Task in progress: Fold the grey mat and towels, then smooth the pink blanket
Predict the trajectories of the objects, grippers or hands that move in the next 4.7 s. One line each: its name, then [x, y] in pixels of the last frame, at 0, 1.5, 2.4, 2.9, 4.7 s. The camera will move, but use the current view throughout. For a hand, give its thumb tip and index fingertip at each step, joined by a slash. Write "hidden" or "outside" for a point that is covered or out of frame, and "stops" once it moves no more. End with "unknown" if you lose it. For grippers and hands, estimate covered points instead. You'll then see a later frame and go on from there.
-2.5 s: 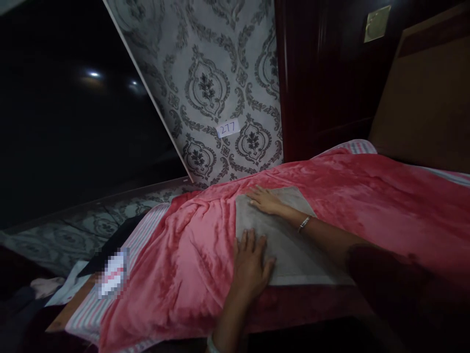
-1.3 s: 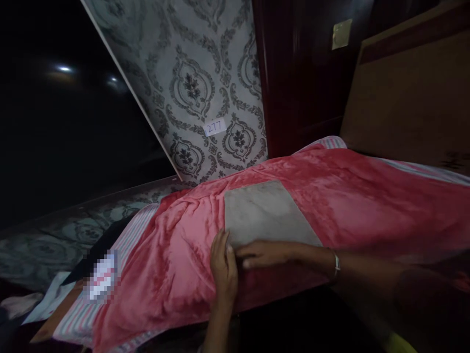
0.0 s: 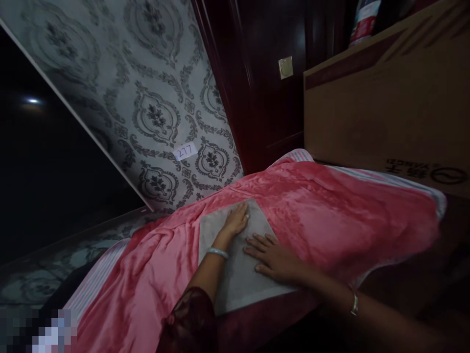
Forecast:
left hand: [248, 217]/[249, 206] [241, 204]/[246, 203] [248, 238]/[248, 222] [272, 339]/[282, 298] [200, 294]/[194, 274]
right hand: [253, 272]/[243, 251] [283, 291]/[261, 265] [245, 223]/[240, 216] [245, 223]/[240, 216] unknown

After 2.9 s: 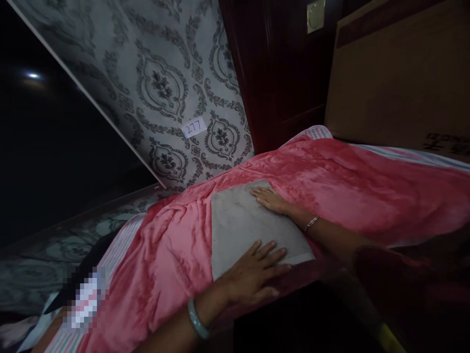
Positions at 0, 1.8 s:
left hand: [282, 297]/[293, 265] [214, 259]/[207, 243]

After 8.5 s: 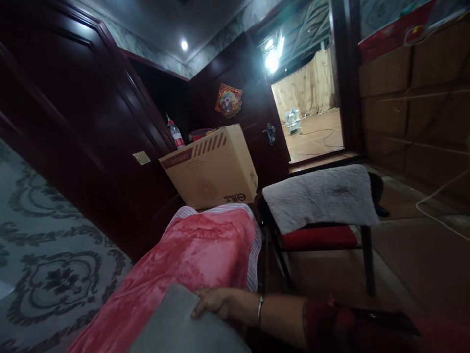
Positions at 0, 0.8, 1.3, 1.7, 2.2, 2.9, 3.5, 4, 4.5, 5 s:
folded grey towel: [184, 329] [304, 181] [316, 193] [315, 192] [316, 195] [316, 195] [316, 195] [316, 195] [316, 195] hidden

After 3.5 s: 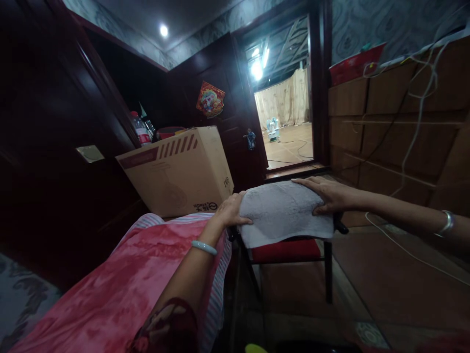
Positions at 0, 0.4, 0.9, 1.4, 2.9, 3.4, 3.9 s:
left hand: [251, 224]/[250, 193] [245, 230]/[238, 194] outside/[162, 311] unknown
right hand: [309, 212]/[291, 180] [310, 214]/[290, 180] [287, 230]/[266, 205] outside unknown

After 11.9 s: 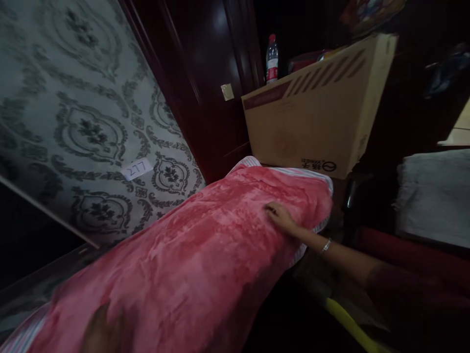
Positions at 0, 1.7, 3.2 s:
pink fleece blanket: [195, 260] [208, 236] [214, 228]
right hand: [269, 212]/[263, 209] [257, 214]/[253, 211] [223, 182]/[218, 176]

